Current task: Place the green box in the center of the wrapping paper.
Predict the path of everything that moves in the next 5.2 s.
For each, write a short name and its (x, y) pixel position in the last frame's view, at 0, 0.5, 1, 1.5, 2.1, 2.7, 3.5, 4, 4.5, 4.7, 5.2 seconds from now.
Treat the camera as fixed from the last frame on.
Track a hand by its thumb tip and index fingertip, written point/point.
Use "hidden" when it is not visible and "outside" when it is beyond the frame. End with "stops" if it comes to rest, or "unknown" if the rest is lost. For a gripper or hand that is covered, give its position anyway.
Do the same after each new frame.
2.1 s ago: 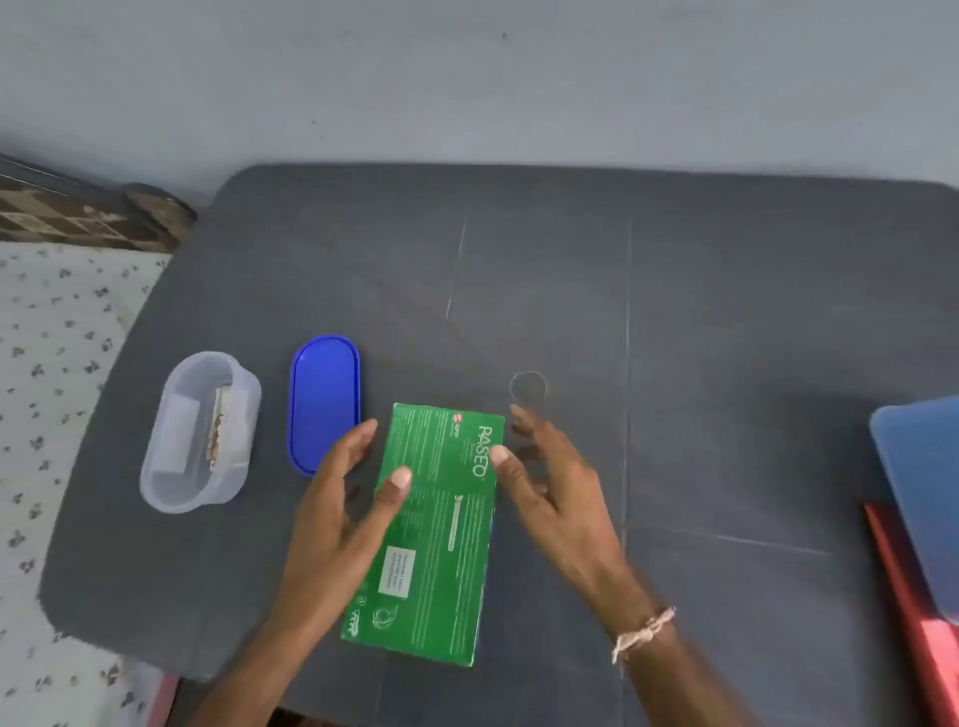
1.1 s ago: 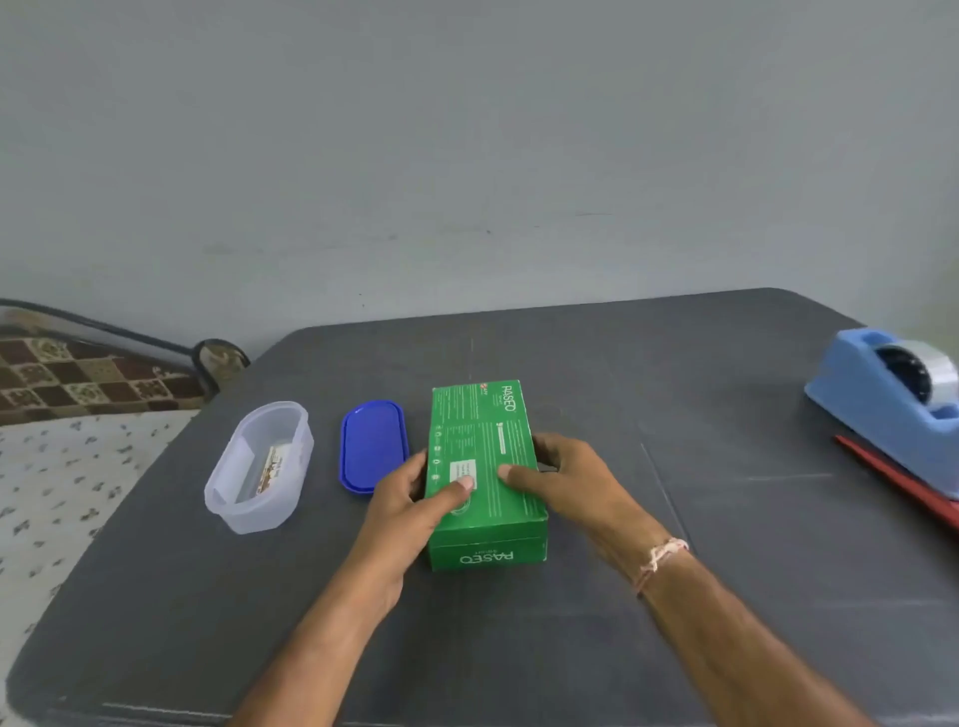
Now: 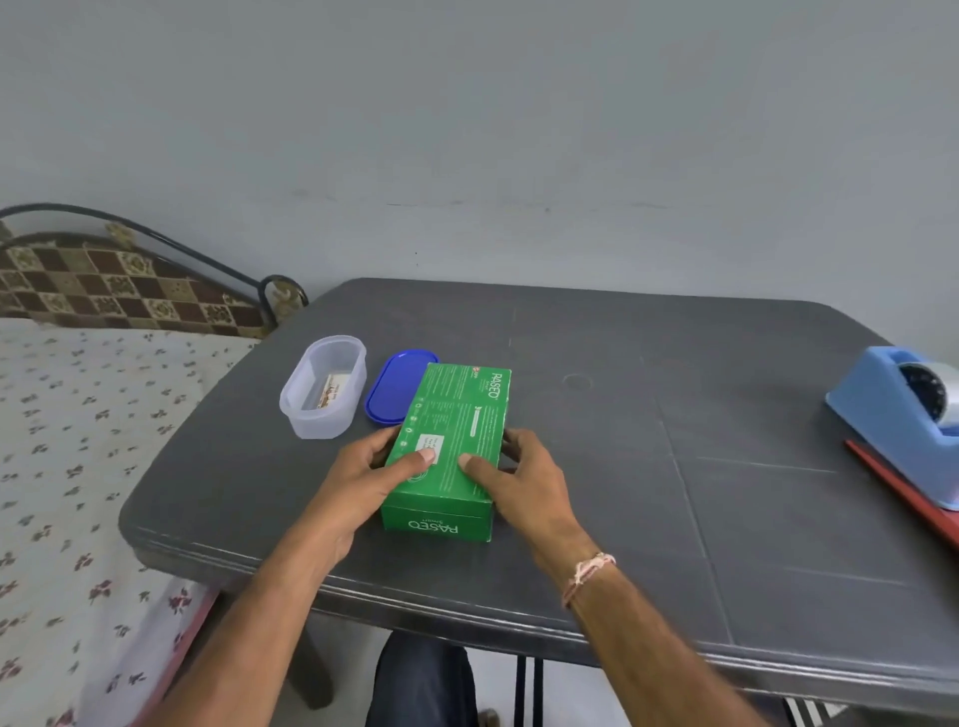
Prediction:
green Paseo tissue box: (450, 447) (447, 417) stops
red and silver foil wrapping paper: (907, 492) (907, 492) (907, 492) outside (856, 491) (699, 510) (722, 455) (688, 460) (693, 458) (701, 440) (715, 431)
blue tape dispenser: (904, 420) (904, 420) (904, 420) (941, 418) outside outside stops
left hand: (435, 452)/(430, 428) (640, 393)/(595, 371) (903, 462)/(839, 458) (913, 470)/(874, 472) (770, 432)/(766, 421) (628, 429)/(622, 418) (652, 302)/(669, 340) (643, 386)/(641, 359) (615, 419)/(634, 386) (644, 361)/(645, 382) (667, 366)/(644, 376)
right hand: (459, 456)/(488, 433) (661, 411)/(685, 387) (950, 465)/outside outside outside (709, 423)/(713, 387) (682, 352)/(674, 354) (733, 342)/(715, 341) (724, 392)/(712, 410) (729, 383)/(734, 400) (799, 363)/(756, 386)

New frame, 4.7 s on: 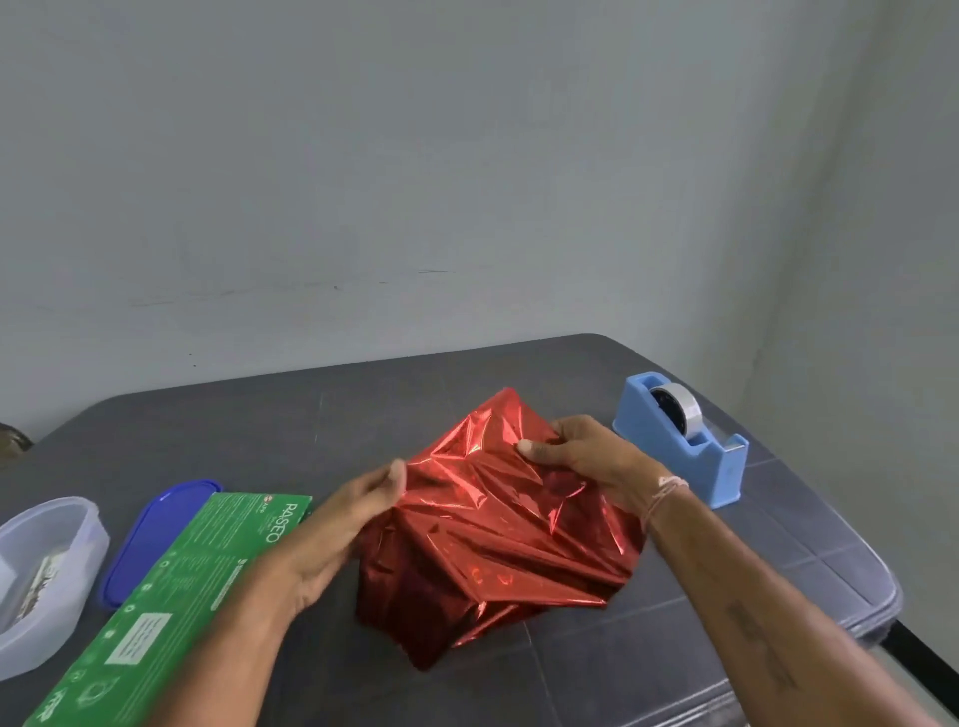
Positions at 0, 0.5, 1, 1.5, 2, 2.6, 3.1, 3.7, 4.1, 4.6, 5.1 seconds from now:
red and silver foil wrapping paper: (494, 525) (510, 505) (485, 572) (458, 551) (459, 562) (508, 486) (541, 501) (521, 510) (521, 545) (514, 564) (511, 610)
left hand: (417, 461)/(437, 471) (456, 446)/(443, 457) (525, 438)/(519, 455) (490, 436)/(490, 449) (480, 444)/(488, 452) (353, 416)/(346, 432) (419, 403)/(391, 382) (480, 571)/(455, 567) (497, 633)/(460, 616) (504, 645)/(481, 533) (492, 646)/(451, 543)
right hand: (513, 451)/(523, 465) (563, 418)/(536, 447) (556, 411)/(506, 459) (508, 459)/(491, 442) (505, 464)/(509, 476) (604, 411)/(595, 430) (622, 408)/(616, 428) (619, 400)/(614, 419) (523, 513)/(524, 501) (535, 599)/(524, 514) (535, 593)/(513, 501)

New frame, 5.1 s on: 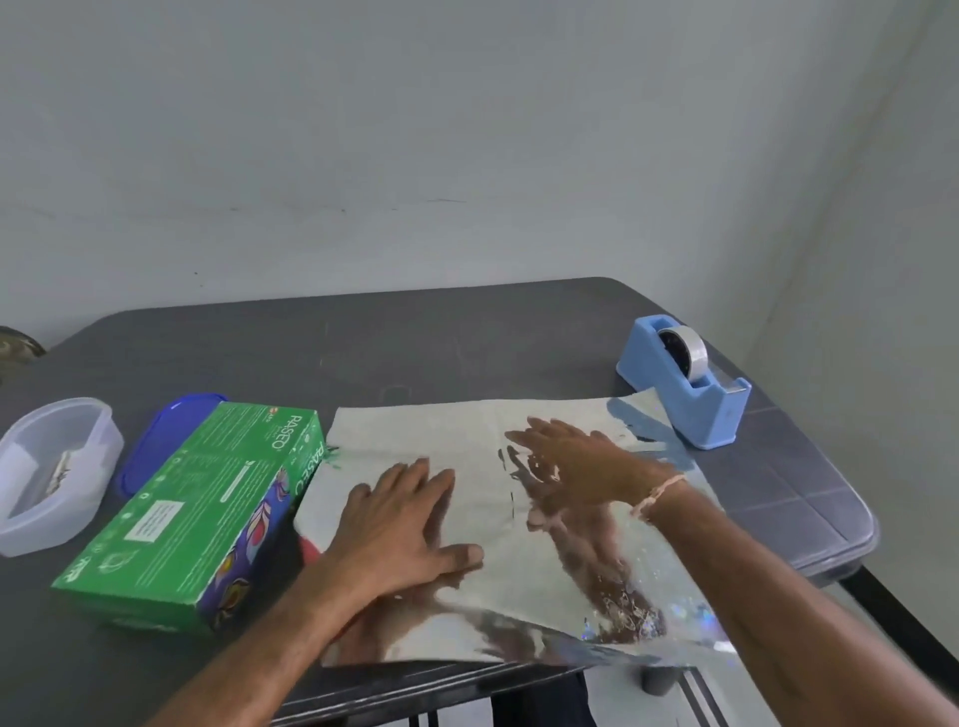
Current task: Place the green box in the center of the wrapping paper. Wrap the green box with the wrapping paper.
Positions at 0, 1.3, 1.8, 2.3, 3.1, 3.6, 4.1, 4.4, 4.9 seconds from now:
green Paseo tissue box: (198, 507) (227, 505) (229, 499) (338, 415) (488, 450) (478, 456) (478, 456) (478, 466) (490, 476)
red and silver foil wrapping paper: (502, 528) (527, 501) (546, 509) (546, 509) (445, 519) (459, 504) (457, 514) (449, 515) (447, 529)
left hand: (482, 552)/(449, 463) (239, 503)/(152, 507) (244, 502)/(181, 482) (312, 404)/(312, 431) (321, 537)/(291, 466) (374, 577)/(371, 473) (437, 504)/(411, 440) (427, 520)/(426, 466) (434, 530)/(429, 469)
right hand: (526, 512)/(511, 429) (265, 530)/(289, 501) (270, 484)/(288, 521) (375, 391)/(344, 430) (516, 423)/(505, 445) (510, 449)/(506, 445) (512, 452)/(509, 439) (521, 459)/(512, 454) (526, 459)/(522, 466)

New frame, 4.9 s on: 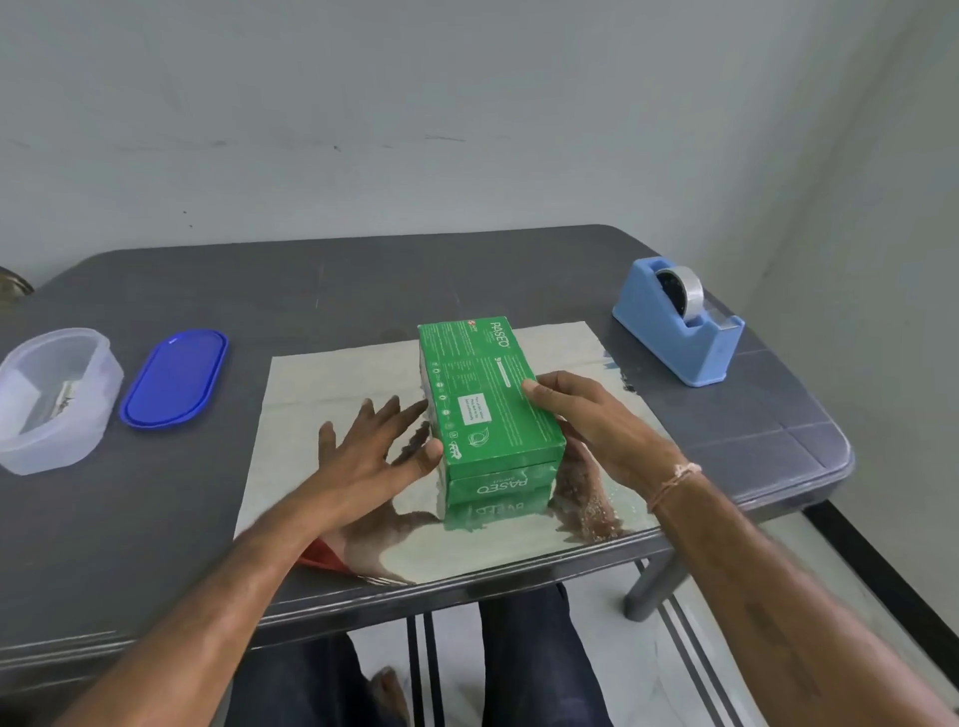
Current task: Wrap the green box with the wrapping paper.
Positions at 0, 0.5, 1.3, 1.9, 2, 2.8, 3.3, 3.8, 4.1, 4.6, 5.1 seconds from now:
green Paseo tissue box: (487, 406) (450, 388) (456, 390) (458, 387) (459, 386) (471, 390) (461, 391) stops
red and silver foil wrapping paper: (447, 450) (413, 434) stops
left hand: (434, 447)/(427, 400) (402, 429)/(382, 384) (414, 392)/(414, 364) (413, 390)/(411, 359) (413, 388)/(410, 358) (423, 389)/(419, 362) (424, 391)/(409, 347) (446, 398)/(423, 352) stops
right hand: (523, 385)/(519, 396) (478, 362)/(478, 371) (495, 373)/(499, 388) (494, 366)/(501, 388) (494, 367)/(502, 389) (509, 367)/(520, 388) (492, 366)/(509, 392) (494, 366)/(509, 396) (573, 397)/(611, 375) (562, 403)/(595, 381) (572, 408)/(595, 393)

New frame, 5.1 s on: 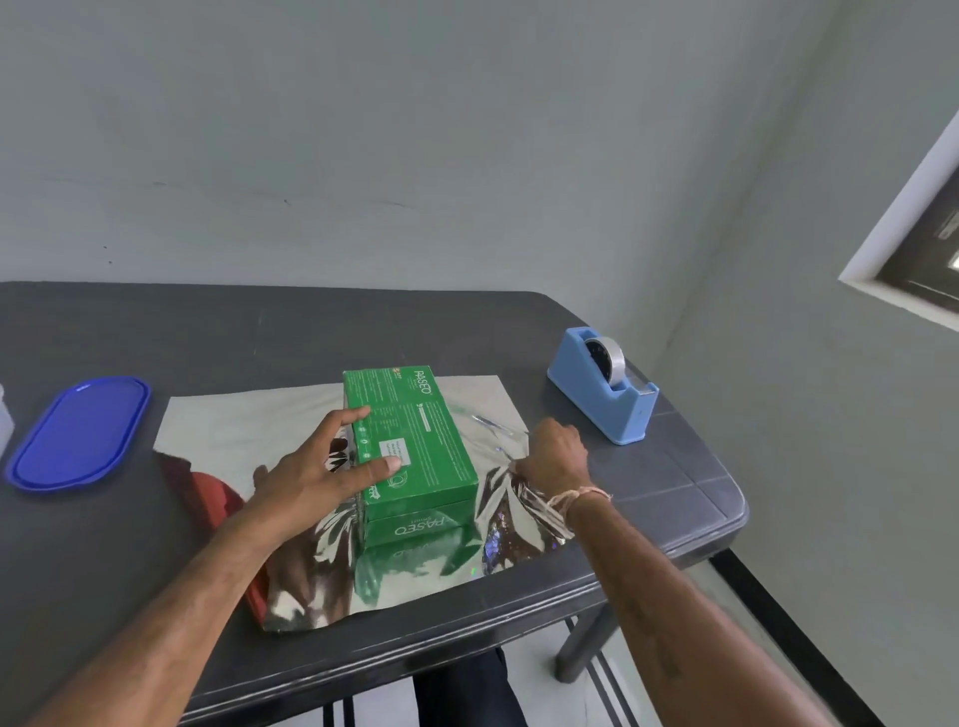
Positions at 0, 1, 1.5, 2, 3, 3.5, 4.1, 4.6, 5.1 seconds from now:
green Paseo tissue box: (411, 450) (405, 447) (397, 453) (402, 458) (396, 452) (391, 454) stops
red and silver foil wrapping paper: (367, 495) (355, 488) (370, 486) (385, 499) (405, 465) (408, 460) (402, 454) (403, 444) (404, 444)
left hand: (395, 456)/(370, 409) (396, 453)/(372, 406) (402, 397)/(384, 403) (412, 428)/(379, 405) (472, 307)/(406, 330) (409, 335)/(401, 345) (410, 352)/(405, 354) (429, 348)/(422, 348) (417, 336)/(417, 335)
right hand: (514, 465)/(535, 450) (444, 378)/(427, 373) (425, 434)/(409, 396) (436, 510)/(438, 428) (428, 467)/(420, 380) stops

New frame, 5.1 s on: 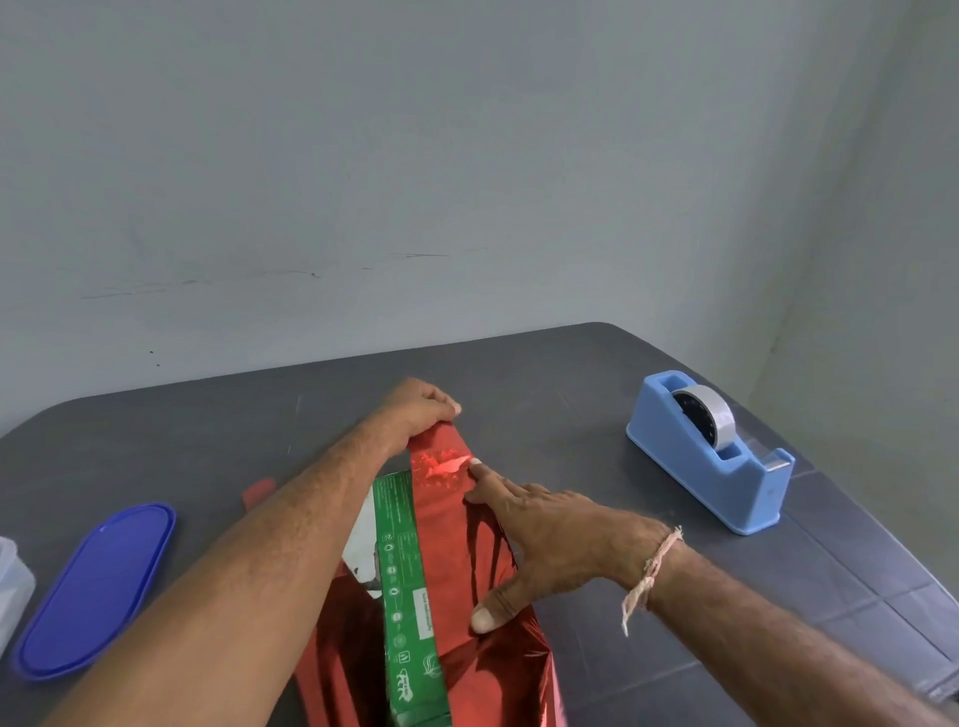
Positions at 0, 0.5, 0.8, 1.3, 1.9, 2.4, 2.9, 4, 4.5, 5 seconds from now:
green Paseo tissue box: (424, 597) (426, 602) (423, 618) (425, 622) (418, 596) (442, 599) (457, 596) (436, 588) (425, 589) (428, 592)
red and silver foil wrapping paper: (442, 600) (417, 654) (410, 670) (400, 674) (385, 657) (386, 672) (410, 681) (428, 623) (447, 619) (446, 628)
left hand: (458, 412)/(458, 411) (426, 589)/(404, 511) (431, 632)/(395, 523) outside/(409, 576) outside/(403, 553) outside/(403, 564) outside/(395, 567) (356, 612)/(333, 536) (360, 599)/(344, 513) (339, 660)/(351, 555)
right hand: (482, 624)/(460, 473) (479, 616)/(470, 487) (483, 658)/(472, 523) (489, 705)/(475, 549) (474, 671)/(465, 528) (484, 579)/(476, 508) (450, 577)/(458, 469) (458, 593)/(457, 500) (449, 578)/(455, 523) (474, 579)/(453, 562)

